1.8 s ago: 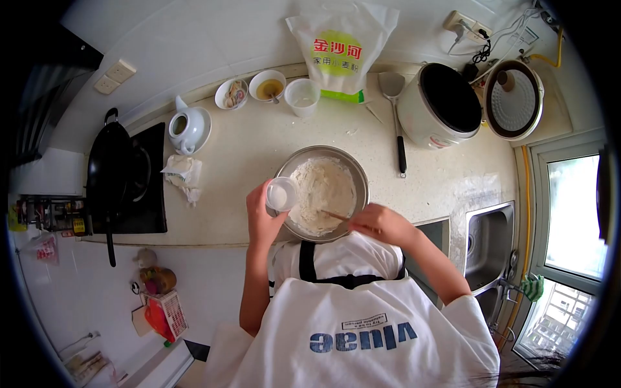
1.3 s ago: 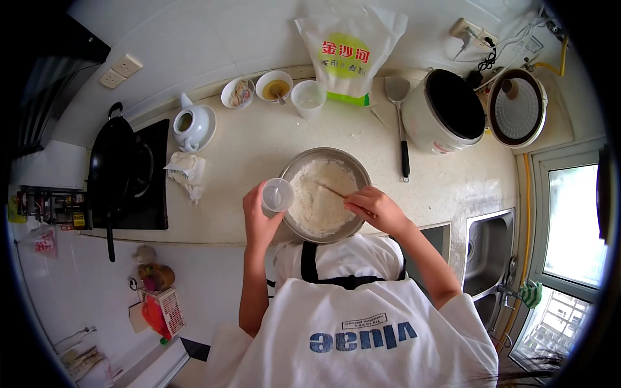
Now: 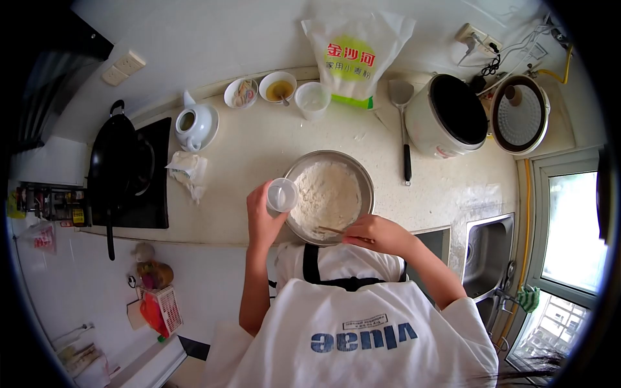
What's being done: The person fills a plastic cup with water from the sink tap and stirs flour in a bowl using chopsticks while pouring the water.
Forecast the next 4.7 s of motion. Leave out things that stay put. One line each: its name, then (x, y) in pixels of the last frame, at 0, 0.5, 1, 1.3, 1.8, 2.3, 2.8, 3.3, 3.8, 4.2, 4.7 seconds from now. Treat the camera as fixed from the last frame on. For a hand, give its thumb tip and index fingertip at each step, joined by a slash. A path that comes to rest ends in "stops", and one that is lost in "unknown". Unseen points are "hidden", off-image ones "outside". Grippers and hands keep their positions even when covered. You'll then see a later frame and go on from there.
pair of wooden chopsticks: (345, 233) (338, 204) (348, 200) (360, 210) (365, 202) (351, 189) (340, 200) (335, 203) (331, 210) (353, 233) (353, 233)
right hand: (347, 240)/(348, 237) (349, 213)/(347, 208) (356, 210)/(355, 205) (362, 222)/(361, 216) (365, 216)/(367, 213) (353, 204)/(353, 198) (345, 217)/(346, 210) (343, 217)/(343, 210) (338, 221)/(339, 218) (355, 240)/(353, 234) (355, 237)/(357, 234)

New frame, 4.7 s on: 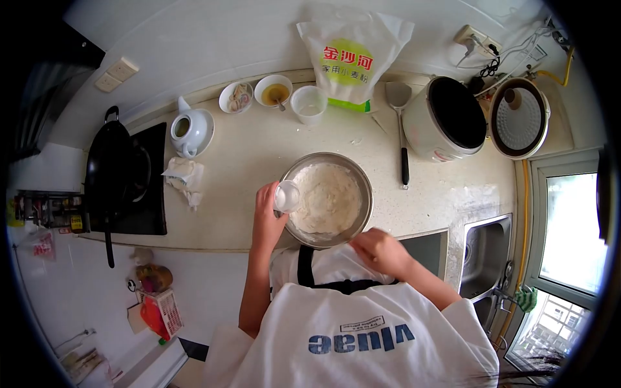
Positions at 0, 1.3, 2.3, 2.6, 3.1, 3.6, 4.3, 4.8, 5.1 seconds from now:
pair of wooden chopsticks: (351, 242) (359, 197) (355, 199) (325, 230) (328, 222) (339, 212) (359, 232) (356, 242) (354, 205)
right hand: (353, 245)/(355, 242) (360, 210)/(362, 209) (353, 210)/(357, 210) (330, 236)/(332, 232) (331, 228)/(335, 227) (345, 221)/(351, 224) (361, 237)/(360, 234) (356, 247)/(357, 243) (354, 216)/(357, 212)

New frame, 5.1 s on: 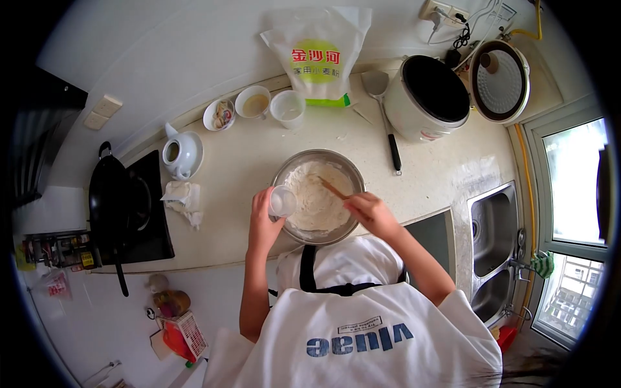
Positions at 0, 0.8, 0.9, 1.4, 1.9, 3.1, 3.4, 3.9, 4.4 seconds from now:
pair of wooden chopsticks: (344, 198) (341, 236) (327, 227) (335, 209) (354, 212) (343, 240) (362, 198) stops
right hand: (347, 209)/(348, 205) (345, 242)/(345, 237) (334, 235)/(332, 229) (341, 223)/(341, 218) (356, 226)/(355, 222) (347, 248)/(347, 242) (362, 215)/(363, 210) stops

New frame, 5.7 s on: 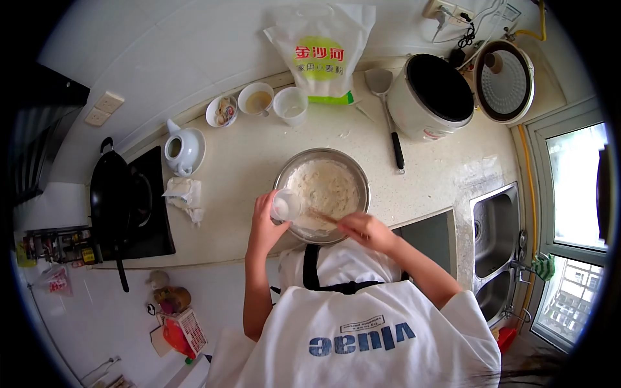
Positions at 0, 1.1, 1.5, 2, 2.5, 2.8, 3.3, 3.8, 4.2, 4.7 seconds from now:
small clear plastic cup: (285, 206) (281, 207) (280, 207) (280, 207) (281, 208) (274, 211) (270, 215) (273, 215) (277, 214) (278, 205)
pair of wooden chopsticks: (337, 222) (347, 198) (334, 223) (336, 225) (340, 219) (366, 191) (331, 221) (351, 187) (321, 213) (348, 191)
left hand: (288, 220)/(278, 190) (287, 223)/(273, 193) (287, 221)/(274, 192) (288, 222)/(274, 194) (287, 223)/(274, 193) (284, 227)/(267, 200) (280, 230)/(265, 203) (283, 230)/(268, 203) (285, 229)/(271, 203) (284, 217)/(266, 192)
right hand: (345, 232)/(343, 226) (348, 210)/(353, 208) (339, 230)/(342, 226) (344, 231)/(346, 229) (349, 226)/(351, 225) (367, 202)/(369, 198) (337, 223)/(339, 222) (352, 198)/(357, 195) (331, 219)/(330, 215) (349, 201)/(353, 200)

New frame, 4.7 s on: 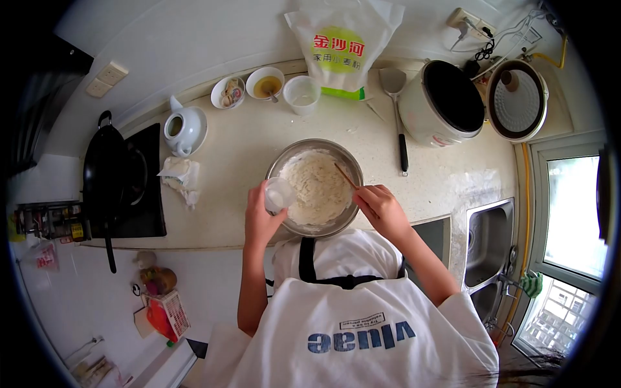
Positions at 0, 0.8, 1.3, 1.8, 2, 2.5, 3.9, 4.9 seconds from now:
small clear plastic cup: (279, 195) (278, 195) (278, 196) (278, 195) (276, 198) (275, 213) (277, 225) (275, 225)
pair of wooden chopsticks: (355, 188) (336, 212) (334, 193) (353, 208) (362, 197) (336, 175) (338, 212) (342, 220)
left hand: (284, 208)/(268, 181) (279, 209)/(268, 179) (280, 211)/(269, 181) (279, 211)/(269, 181) (278, 214)/(267, 184) (285, 226)/(265, 201) (287, 239)/(271, 214) (286, 240)/(271, 213)
right hand: (355, 199)/(359, 198) (341, 217)/(340, 215) (340, 198)/(340, 197) (356, 200)/(356, 205) (367, 191)/(366, 197) (343, 177)/(340, 180) (344, 209)/(346, 209) (344, 224)/(350, 222)

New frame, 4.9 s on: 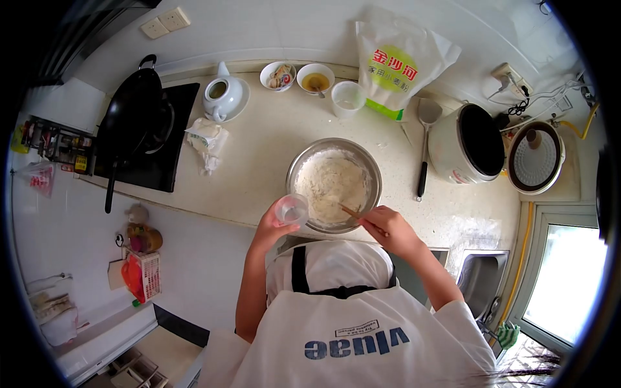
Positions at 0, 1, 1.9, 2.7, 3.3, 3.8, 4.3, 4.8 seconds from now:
pair of wooden chopsticks: (362, 219) (356, 204) (381, 198) (357, 231) (344, 223) (371, 201) (371, 211) (356, 180)
right hand: (362, 224)/(369, 223) (364, 205)/(362, 206) (376, 213)/(378, 208) (362, 239)/(362, 233) (348, 235)/(349, 231) (371, 210)/(374, 208) (370, 223)/(375, 221) (356, 200)/(356, 192)

